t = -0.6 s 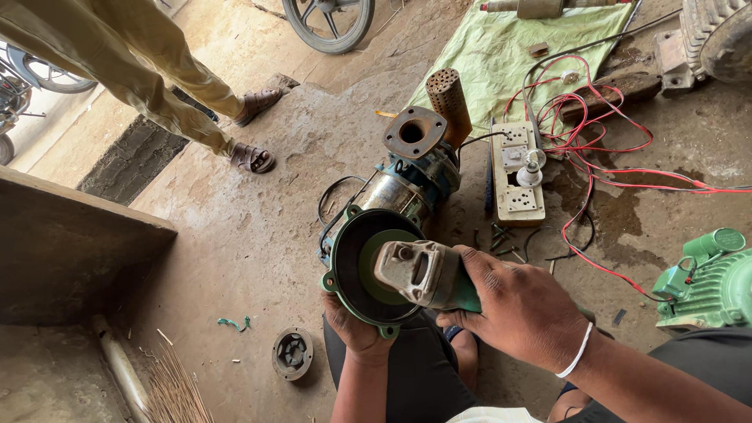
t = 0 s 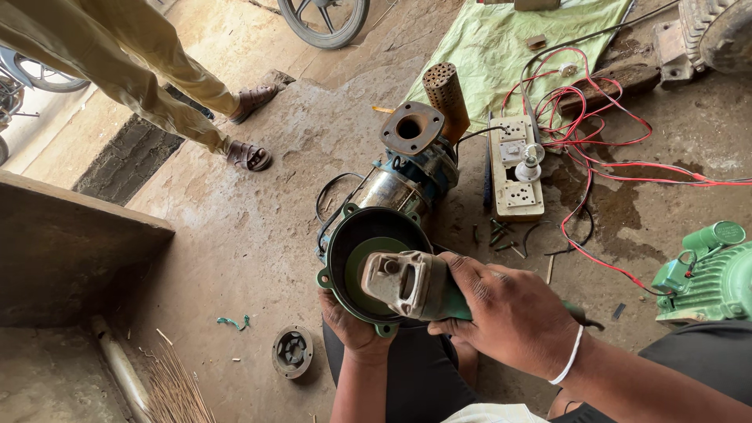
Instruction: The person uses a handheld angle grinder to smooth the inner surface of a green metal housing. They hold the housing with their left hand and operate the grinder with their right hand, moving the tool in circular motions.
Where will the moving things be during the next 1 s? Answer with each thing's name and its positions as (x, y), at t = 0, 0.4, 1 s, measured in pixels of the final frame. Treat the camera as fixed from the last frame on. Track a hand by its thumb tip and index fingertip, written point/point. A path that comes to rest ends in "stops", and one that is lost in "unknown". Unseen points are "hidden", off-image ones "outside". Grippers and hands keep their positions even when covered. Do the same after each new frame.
green angle grinder: (430, 287) (428, 292) (440, 273)
right hand: (435, 333)/(445, 249) (436, 330)/(444, 250) (438, 311)/(451, 237)

